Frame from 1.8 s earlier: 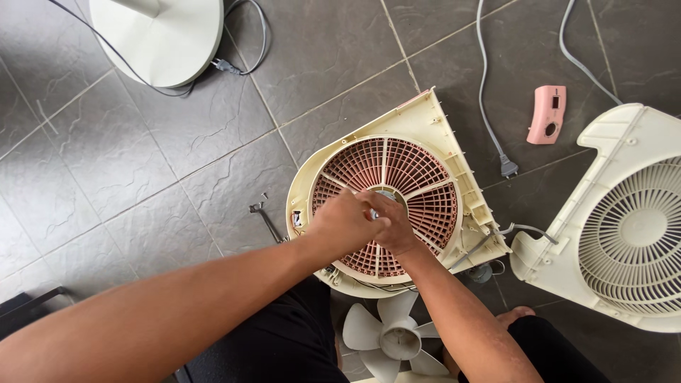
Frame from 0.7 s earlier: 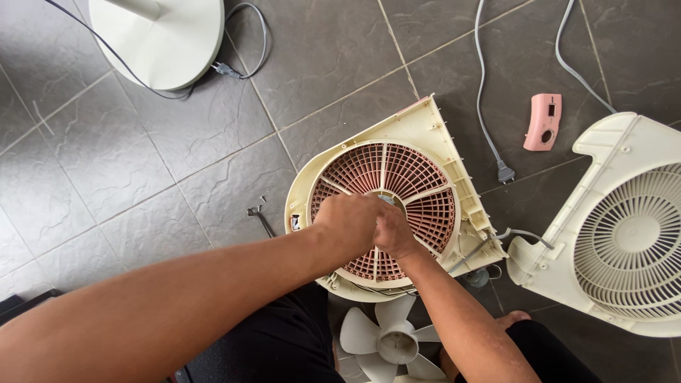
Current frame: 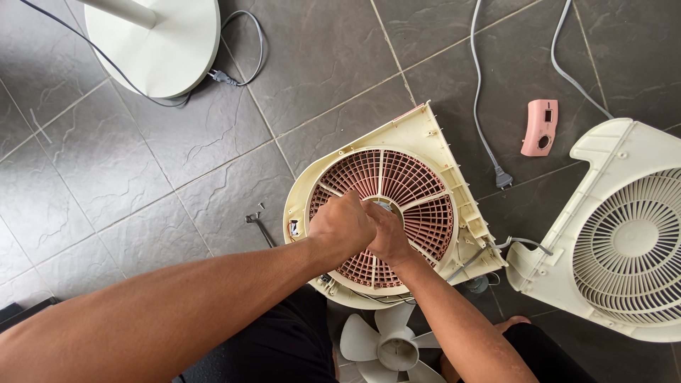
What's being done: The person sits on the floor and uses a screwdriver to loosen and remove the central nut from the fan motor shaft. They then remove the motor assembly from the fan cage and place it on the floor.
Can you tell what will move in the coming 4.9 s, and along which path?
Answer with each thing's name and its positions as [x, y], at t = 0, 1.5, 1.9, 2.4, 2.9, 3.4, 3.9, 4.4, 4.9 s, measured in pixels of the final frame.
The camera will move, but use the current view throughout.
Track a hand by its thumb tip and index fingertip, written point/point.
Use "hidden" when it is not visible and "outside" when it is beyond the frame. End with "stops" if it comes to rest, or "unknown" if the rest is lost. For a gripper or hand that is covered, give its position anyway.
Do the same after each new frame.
left hand: [359, 219]/[349, 215] [350, 243]/[350, 236] [380, 229]/[355, 215] [363, 210]/[349, 205] [343, 238]/[347, 225] [355, 223]/[360, 215] [361, 217]/[350, 219] [354, 243]/[349, 228] [372, 223]/[350, 203]
right hand: [346, 227]/[353, 204] [343, 232]/[346, 214] [346, 240]/[358, 222] [348, 229]/[359, 193] [354, 228]/[357, 201] [359, 218]/[359, 202] [355, 226]/[354, 199] [345, 227]/[356, 193] [349, 228]/[353, 197]

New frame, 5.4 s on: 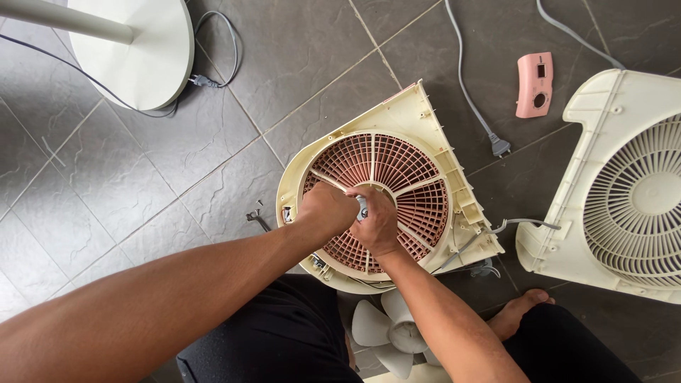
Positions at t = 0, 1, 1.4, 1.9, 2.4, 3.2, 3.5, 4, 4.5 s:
screwdriver with amber handle: hidden hidden hidden hidden hidden hidden [310, 198] [290, 234] [314, 255]
left hand: [346, 204]/[335, 210] [343, 239]/[344, 231] [342, 224]/[335, 229] [339, 201]/[328, 209] [343, 222]/[331, 221] [324, 227]/[322, 223] [303, 215]/[310, 192] [284, 255]/[286, 235] [311, 273]/[316, 255]
right hand: [341, 205]/[350, 188] [336, 209]/[353, 204] [352, 208]/[349, 197] [347, 221]/[359, 187] [345, 223]/[366, 193] [346, 241]/[368, 197] [351, 238]/[367, 197] [362, 223]/[359, 203] [290, 242]/[286, 232]

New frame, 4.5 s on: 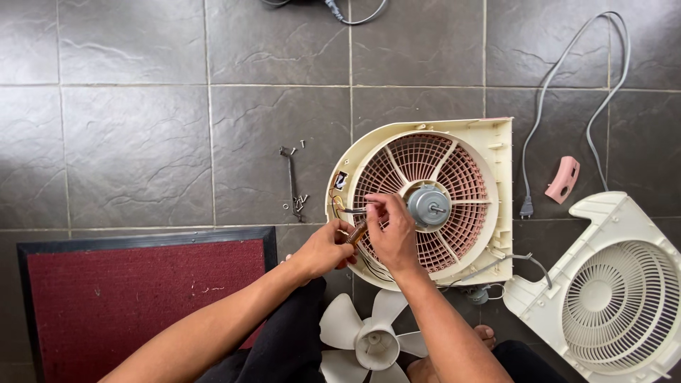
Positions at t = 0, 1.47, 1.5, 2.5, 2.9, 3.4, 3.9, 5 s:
cream fan housing with pink grille and motor: [426, 202] [424, 192] [426, 194] [474, 203] [479, 193] [471, 204] [447, 196] [439, 189]
screwdriver with amber handle: [356, 233] [314, 206] [315, 207] [374, 201] [378, 190] [365, 204] [339, 215] [325, 191]
left hand: [351, 248]/[354, 235] [329, 221]/[324, 195] [330, 220]/[324, 196] [377, 181]/[386, 194] [378, 168]/[387, 183] [371, 227]/[354, 197] [348, 227]/[334, 205] [327, 201]/[316, 204]
right hand: [369, 207]/[369, 197] [466, 287]/[458, 277] [469, 285]/[456, 273] [551, 270]/[519, 253] [564, 253]/[532, 239] [544, 273]/[521, 257] [499, 265]/[487, 253] [518, 281]/[492, 287]

